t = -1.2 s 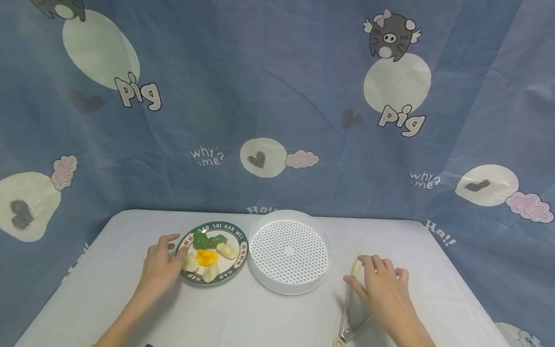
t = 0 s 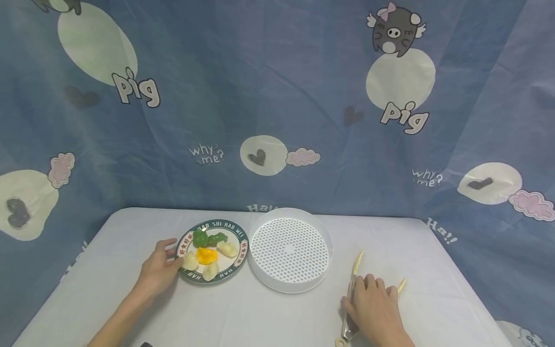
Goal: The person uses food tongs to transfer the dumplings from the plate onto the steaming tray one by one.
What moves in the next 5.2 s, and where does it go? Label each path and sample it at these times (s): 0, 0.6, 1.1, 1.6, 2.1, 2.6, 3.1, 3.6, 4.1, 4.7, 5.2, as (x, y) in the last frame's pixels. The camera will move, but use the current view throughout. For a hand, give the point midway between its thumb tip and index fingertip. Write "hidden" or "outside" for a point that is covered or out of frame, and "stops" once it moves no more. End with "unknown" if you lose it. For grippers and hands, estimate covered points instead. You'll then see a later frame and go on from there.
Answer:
yellow-tipped metal food tongs: (361, 301) (367, 288) (370, 290) (368, 286) (366, 286) (368, 285) (374, 280) (371, 269) (356, 264) (321, 265) (292, 268)
right hand: (341, 294) (349, 293) (363, 294) (362, 294) (359, 291) (359, 290) (365, 284) (364, 266) (350, 262) (316, 266) (289, 270)

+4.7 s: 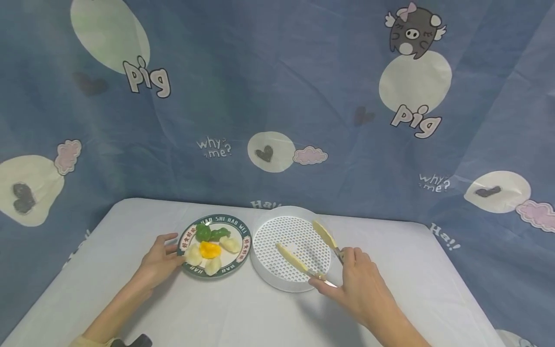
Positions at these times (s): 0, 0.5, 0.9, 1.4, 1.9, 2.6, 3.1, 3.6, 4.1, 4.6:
yellow-tipped metal food tongs: (332, 267) (305, 268) (289, 269) (264, 273) (252, 277) (245, 276) (244, 277) (246, 276) (255, 265) (281, 246)
white dumpling: (212, 266) (212, 266) (212, 266) (212, 266) (212, 266) (212, 266) (213, 263) (214, 262) (224, 250) (251, 230)
right hand: (319, 266) (293, 269) (279, 271) (253, 280) (241, 285) (236, 280) (235, 279) (238, 277) (248, 272) (273, 254)

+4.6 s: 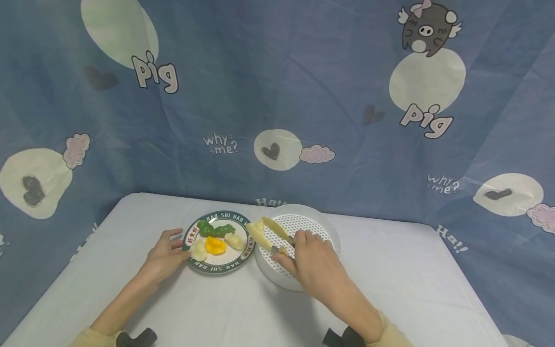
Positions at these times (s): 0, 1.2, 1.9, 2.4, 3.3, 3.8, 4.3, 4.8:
yellow-tipped metal food tongs: (286, 245) (282, 248) (261, 253) (254, 250) (250, 254) (252, 254) (252, 254) (257, 250)
white dumpling: (257, 227) (287, 240) stops
right hand: (278, 252) (274, 254) (253, 258) (248, 255) (244, 255) (245, 258) (245, 258) (249, 253)

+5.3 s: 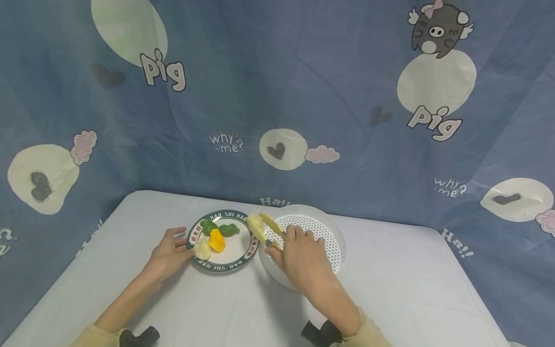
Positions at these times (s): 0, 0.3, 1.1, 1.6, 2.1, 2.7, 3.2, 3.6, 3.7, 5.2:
yellow-tipped metal food tongs: (278, 241) (291, 236) (299, 237) (286, 241) (265, 248) (249, 251) (244, 252) (239, 255) stops
white dumpling: (257, 223) (270, 217) (277, 241) stops
right hand: (271, 246) (284, 242) (291, 242) (278, 248) (257, 253) (243, 254) (237, 257) (234, 254) (233, 256) (234, 258)

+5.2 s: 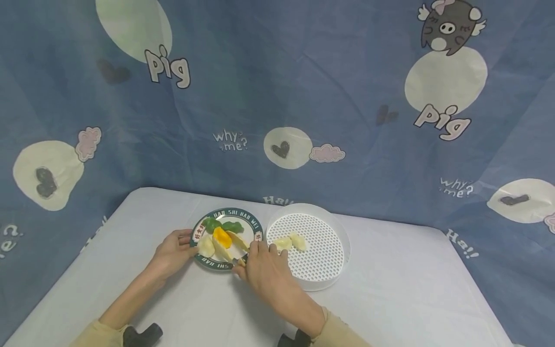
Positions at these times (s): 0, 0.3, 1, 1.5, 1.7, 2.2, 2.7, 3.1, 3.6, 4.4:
yellow-tipped metal food tongs: (243, 257) (243, 257) (251, 252) (276, 244) (290, 241) (303, 242) (306, 243) (305, 242) (285, 243) (254, 238)
orange-yellow dumpling: (222, 237) (223, 237) (229, 230) (256, 220) (271, 216) (285, 218) (288, 220) (282, 229) stops
right hand: (238, 257) (238, 256) (246, 253) (272, 251) (284, 249) (298, 250) (299, 250) (298, 250) (279, 249) (247, 242)

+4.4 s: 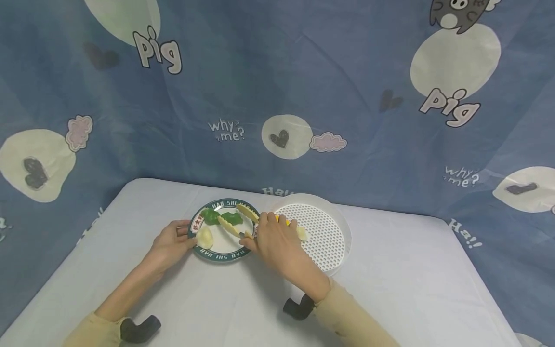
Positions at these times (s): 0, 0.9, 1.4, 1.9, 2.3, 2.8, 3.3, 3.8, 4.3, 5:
yellow-tipped metal food tongs: (252, 230) (252, 232) (253, 232) (258, 231) (267, 225) (287, 223) (303, 219) (306, 220) (291, 224) (256, 239)
green dumpling: (232, 219) (234, 218) (234, 219) (238, 217) (246, 209) (266, 206) (284, 201) (288, 203) (297, 213) (297, 213)
right hand: (245, 235) (244, 235) (246, 238) (251, 238) (259, 232) (279, 229) (297, 227) (300, 228) (284, 230) (252, 242)

